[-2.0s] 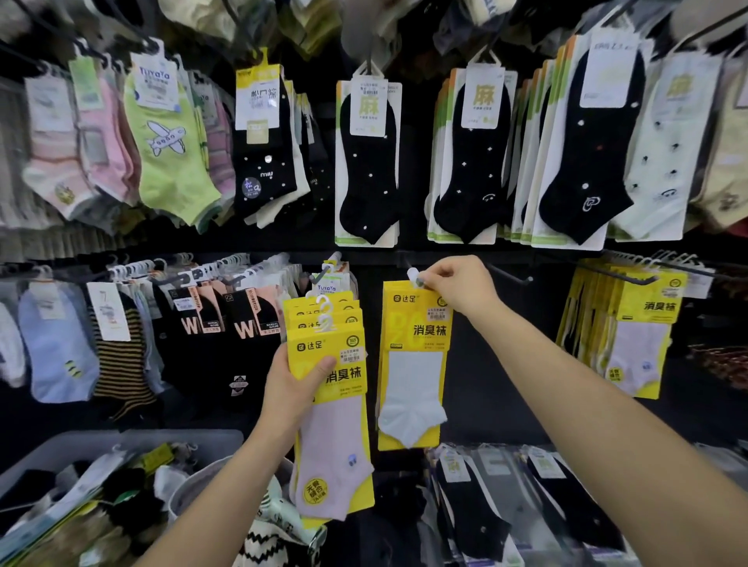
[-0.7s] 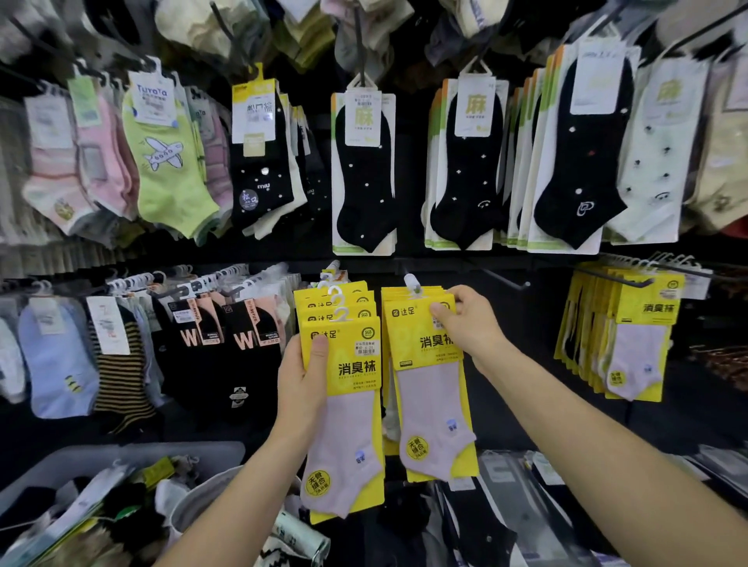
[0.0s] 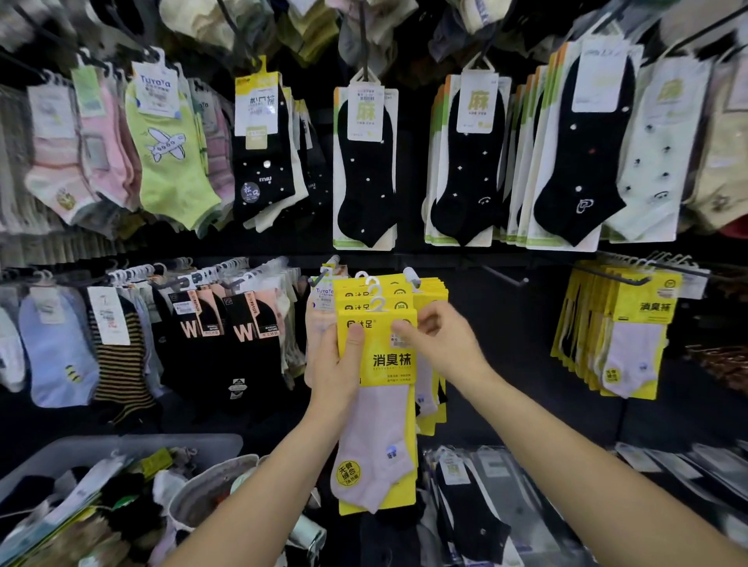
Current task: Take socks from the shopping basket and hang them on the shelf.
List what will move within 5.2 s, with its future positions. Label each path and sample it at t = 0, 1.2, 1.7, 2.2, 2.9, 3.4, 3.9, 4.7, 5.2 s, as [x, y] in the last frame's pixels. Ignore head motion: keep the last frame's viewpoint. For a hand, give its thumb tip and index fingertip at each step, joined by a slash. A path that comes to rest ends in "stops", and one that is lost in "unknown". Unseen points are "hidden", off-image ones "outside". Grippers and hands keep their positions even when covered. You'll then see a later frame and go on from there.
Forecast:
lilac socks on yellow card: [376, 412] [422, 375] hidden hidden hidden hidden hidden hidden hidden
grey socks on yellow card: hidden [337, 411] [408, 411] [416, 384] [437, 396] [437, 396] hidden hidden hidden
beige socks on yellow card: hidden hidden hidden [324, 392] [387, 410] [397, 418] [417, 375] [403, 310] hidden
black socks on yellow card: hidden hidden hidden hidden hidden hidden [346, 395] [407, 418] [419, 380]
left hand: [358, 323]/[369, 317] [313, 339]/[325, 336] [369, 337]/[380, 331] [300, 337]/[310, 333] [380, 349]/[379, 339] [396, 357]/[389, 348] [324, 352]/[332, 350] [397, 369]/[403, 372] [402, 339]/[399, 347]
right hand: [393, 321]/[416, 323] [442, 301]/[451, 301] [426, 321]/[431, 322] [431, 295]/[429, 301] [420, 309]/[423, 315] [416, 316]/[416, 326] [429, 273]/[424, 281] [414, 318]/[417, 325] [421, 273]/[421, 282]

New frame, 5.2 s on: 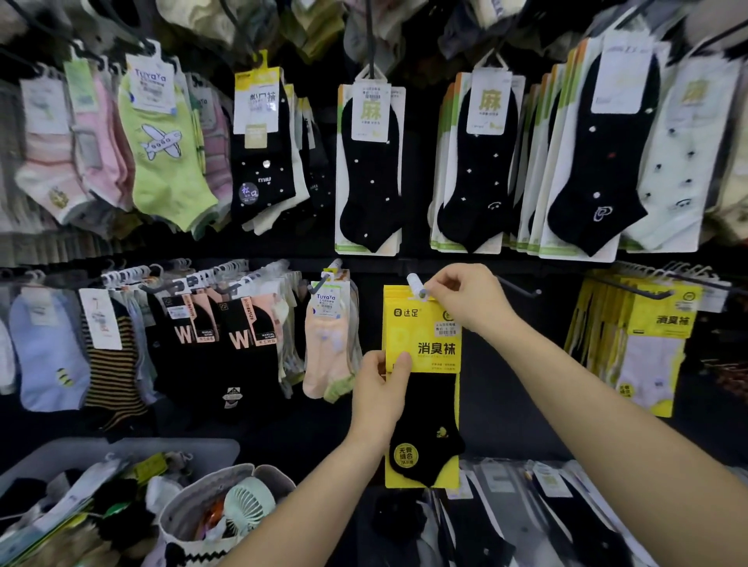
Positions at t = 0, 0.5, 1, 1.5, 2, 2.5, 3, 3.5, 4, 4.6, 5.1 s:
black socks on yellow card: [422, 395] [412, 380] [415, 369] [410, 446] stops
left hand: [405, 351]/[401, 359] [407, 316]/[385, 304] [407, 314]/[400, 298] [385, 457]/[359, 438] outside outside outside outside outside outside outside
right hand: [427, 281]/[426, 291] [432, 320]/[440, 305] [423, 314]/[428, 302] [439, 460]/[456, 433] outside outside outside outside outside outside outside

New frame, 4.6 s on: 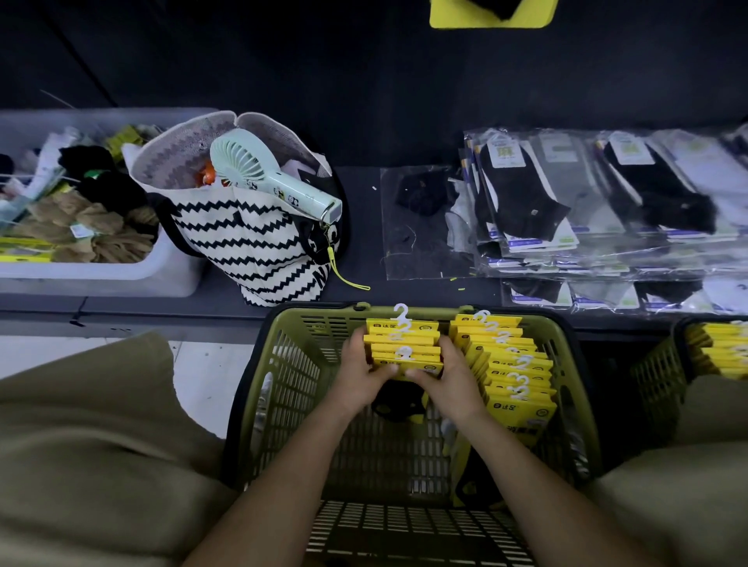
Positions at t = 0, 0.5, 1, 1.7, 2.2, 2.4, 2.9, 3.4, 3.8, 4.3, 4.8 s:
black socks on yellow card: [401, 388] [398, 388] [415, 323] outside outside outside outside outside outside hidden hidden
left hand: [392, 369]/[374, 333] [398, 362]/[381, 333] [419, 229]/[387, 193] outside outside outside outside outside outside outside outside
right hand: [406, 370]/[428, 339] [403, 360]/[419, 337] [424, 248]/[461, 238] outside outside outside outside outside outside outside outside

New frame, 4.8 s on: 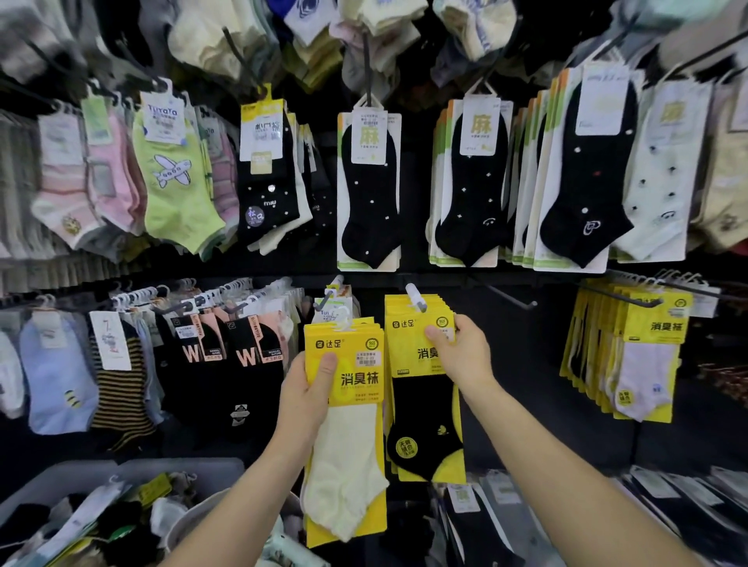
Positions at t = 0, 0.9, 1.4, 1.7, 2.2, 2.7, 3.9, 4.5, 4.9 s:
black socks on yellow card: [425, 395] [414, 323] hidden hidden hidden hidden hidden hidden hidden
cream socks on yellow card: [345, 435] [432, 436] [427, 402] [441, 409] hidden hidden hidden hidden hidden
plain black socks on yellow card: hidden [363, 442] [344, 434] [385, 436] [443, 429] [424, 404] hidden hidden hidden
white butterfly socks on yellow card: hidden hidden hidden hidden [370, 434] [342, 438] [425, 413] hidden hidden
white butterfly socks on yellow card: hidden hidden hidden hidden hidden hidden [349, 436] [428, 420] [420, 426]
left hand: [329, 353]/[336, 350] [344, 361]/[353, 350] [320, 359]/[331, 355] [365, 356]/[373, 339] [349, 358]/[362, 349] [325, 366]/[336, 369] [339, 368]/[349, 371] [412, 349]/[408, 344] [402, 363]/[397, 363]
right hand: [428, 323]/[434, 327] [449, 349]/[448, 351] [436, 331]/[437, 341] [417, 349]/[436, 348] [455, 347]/[456, 345] [436, 334]/[444, 334] [439, 330]/[442, 338] [451, 321]/[449, 331] [438, 331]/[447, 349]

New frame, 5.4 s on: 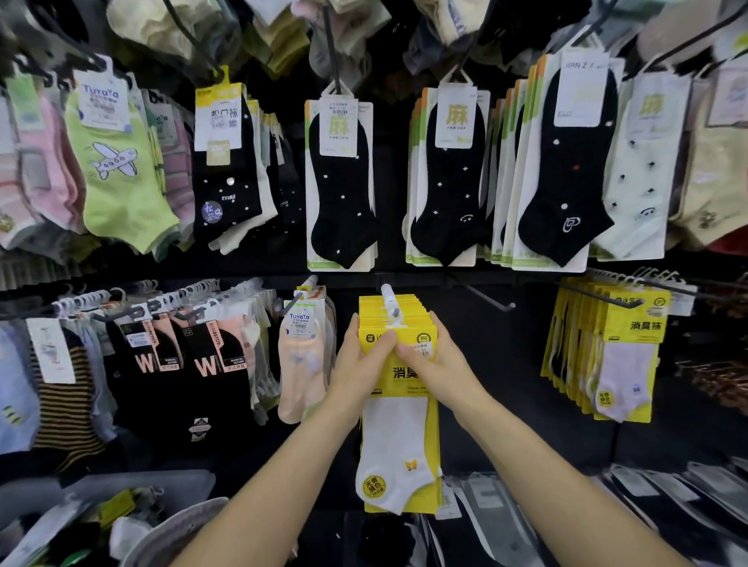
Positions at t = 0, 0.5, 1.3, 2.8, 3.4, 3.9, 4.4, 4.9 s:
white butterfly socks on yellow card: [400, 419] [397, 420] [397, 388] stops
black socks on yellow card: hidden hidden outside outside outside outside outside [394, 490]
lilac socks on yellow card: hidden hidden hidden hidden hidden outside outside [336, 515]
left hand: [393, 331]/[387, 313] [398, 382]/[392, 365] outside outside outside outside/[389, 524] [386, 487]/[366, 460] [357, 411]/[362, 394]
right hand: [392, 343]/[397, 318] [393, 395]/[400, 366] outside outside outside [440, 542]/[458, 530] [424, 420]/[421, 424] [410, 330]/[409, 339]

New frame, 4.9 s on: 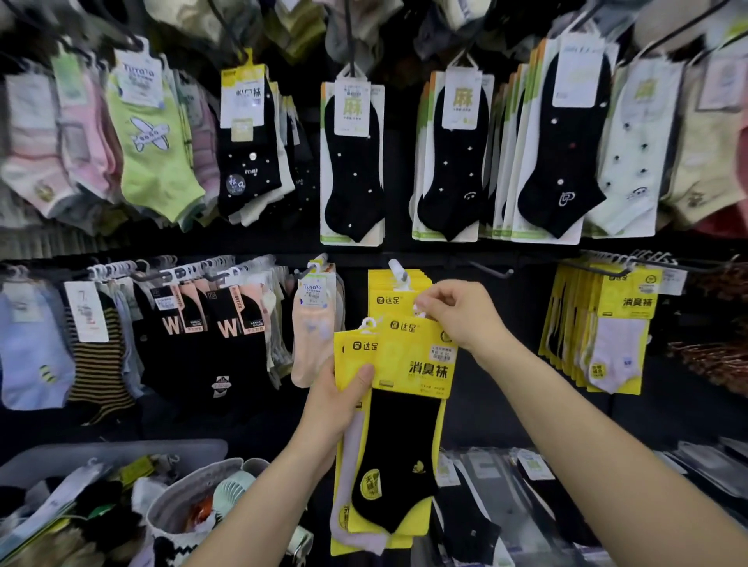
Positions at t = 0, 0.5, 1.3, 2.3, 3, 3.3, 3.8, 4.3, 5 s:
black socks on yellow card: [401, 427] [414, 379] [419, 384] hidden hidden hidden hidden hidden hidden
lilac socks on yellow card: [349, 450] [322, 423] [355, 405] [408, 376] hidden hidden hidden hidden hidden
beige socks on yellow card: hidden hidden hidden [318, 424] [414, 405] [413, 378] [423, 387] [419, 398] [405, 415]
grey socks on yellow card: hidden hidden hidden hidden [355, 414] [334, 410] [330, 417] [332, 422] [343, 424]
left hand: [367, 363]/[372, 348] [307, 345]/[308, 341] [346, 328]/[338, 315] [289, 338]/[301, 340] [336, 330]/[351, 331] [301, 330]/[316, 337] [295, 336]/[312, 345] [301, 338]/[317, 348] [349, 341]/[352, 338]
right hand: [417, 293]/[416, 299] [401, 264]/[400, 276] [394, 303]/[408, 302] [415, 309]/[435, 316] [429, 311]/[435, 315] [425, 282]/[431, 288] [425, 279]/[429, 292] [423, 307]/[428, 311] [410, 317]/[417, 324]

